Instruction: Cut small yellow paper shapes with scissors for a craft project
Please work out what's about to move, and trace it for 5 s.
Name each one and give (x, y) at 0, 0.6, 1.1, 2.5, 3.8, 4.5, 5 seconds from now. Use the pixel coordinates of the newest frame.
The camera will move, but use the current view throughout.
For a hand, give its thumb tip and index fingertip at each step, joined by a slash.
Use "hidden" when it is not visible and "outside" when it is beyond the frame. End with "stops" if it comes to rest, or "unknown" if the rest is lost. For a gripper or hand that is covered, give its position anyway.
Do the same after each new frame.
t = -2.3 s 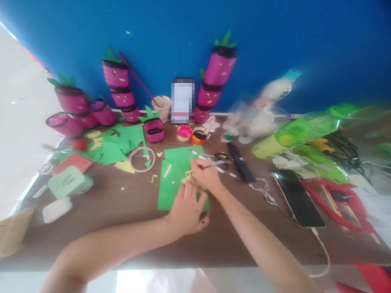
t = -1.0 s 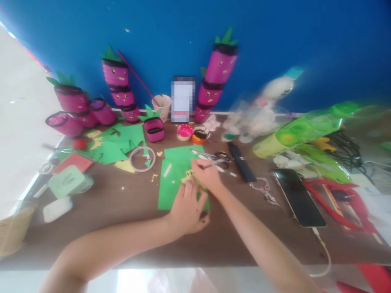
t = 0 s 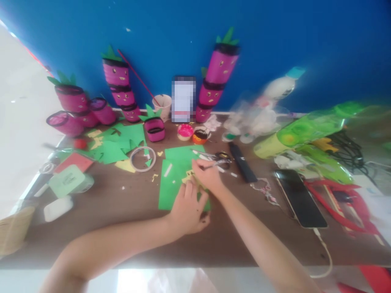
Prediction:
slim pen: (210, 166) (210, 166) (209, 167) hidden (261, 190) stops
black-handled scissors: (220, 159) (220, 159) (220, 159) (219, 157) (212, 181) (215, 187) (214, 190)
yellow paper sheet: (191, 179) (190, 179) (191, 179) (195, 183) (184, 171) (181, 170) (186, 178)
left hand: (208, 211)/(201, 189) (208, 211)/(201, 188) (208, 211)/(201, 188) (189, 181)/(188, 177) (174, 166)/(175, 162) (177, 167)/(173, 159) (183, 173)/(183, 163)
right hand: (193, 161)/(202, 172) (194, 161)/(203, 172) (193, 162)/(203, 172) (226, 163)/(221, 157) (217, 185)/(221, 197) (219, 193)/(224, 203) (221, 196)/(230, 206)

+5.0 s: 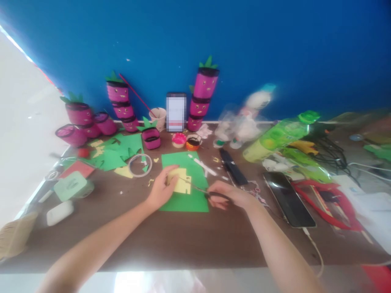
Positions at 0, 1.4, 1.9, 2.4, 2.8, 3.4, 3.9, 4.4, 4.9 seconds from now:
black-handled scissors: (204, 191) (203, 196) (201, 191) (198, 191) stops
left hand: (176, 176)/(177, 167) (174, 175)/(178, 170) (176, 176)/(174, 163) (178, 177)/(171, 160) stops
right hand: (210, 196)/(219, 206) (206, 198)/(221, 208) (205, 194)/(219, 205) (200, 196)/(206, 208) (199, 197)/(209, 204) (199, 189)/(212, 199) (198, 189)/(213, 199) (197, 194)/(208, 203) (199, 194)/(205, 203)

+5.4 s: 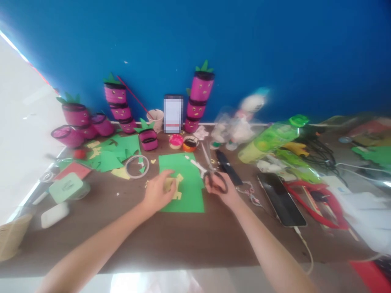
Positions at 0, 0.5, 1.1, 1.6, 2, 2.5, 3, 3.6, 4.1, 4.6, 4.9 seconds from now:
black-handled scissors: (210, 170) (209, 171) (205, 172) (203, 174) (204, 175) (205, 173) (210, 173) (209, 171) (200, 181) stops
small yellow paper cutout: (180, 178) (180, 177) (182, 175) (190, 179) (192, 187) (192, 187) (193, 182) (193, 180) (184, 171) (187, 173) (188, 173)
left hand: (173, 181)/(173, 172) (181, 178)/(177, 174) (180, 177)/(179, 172) (184, 181)/(189, 182) (187, 192)/(188, 197) (188, 193)/(186, 197) (194, 186)/(191, 187) (190, 183)/(190, 185) (183, 174)/(183, 178) (185, 177)/(185, 181) (185, 177)/(185, 181)
right hand: (209, 173)/(207, 183) (206, 176)/(208, 184) (200, 179)/(206, 187) (196, 182)/(198, 185) (194, 187)/(198, 185) (194, 186)/(198, 183) (195, 182)/(200, 179) (196, 178)/(201, 178) (198, 188)/(213, 197) (198, 190)/(209, 199) (197, 189)/(210, 200)

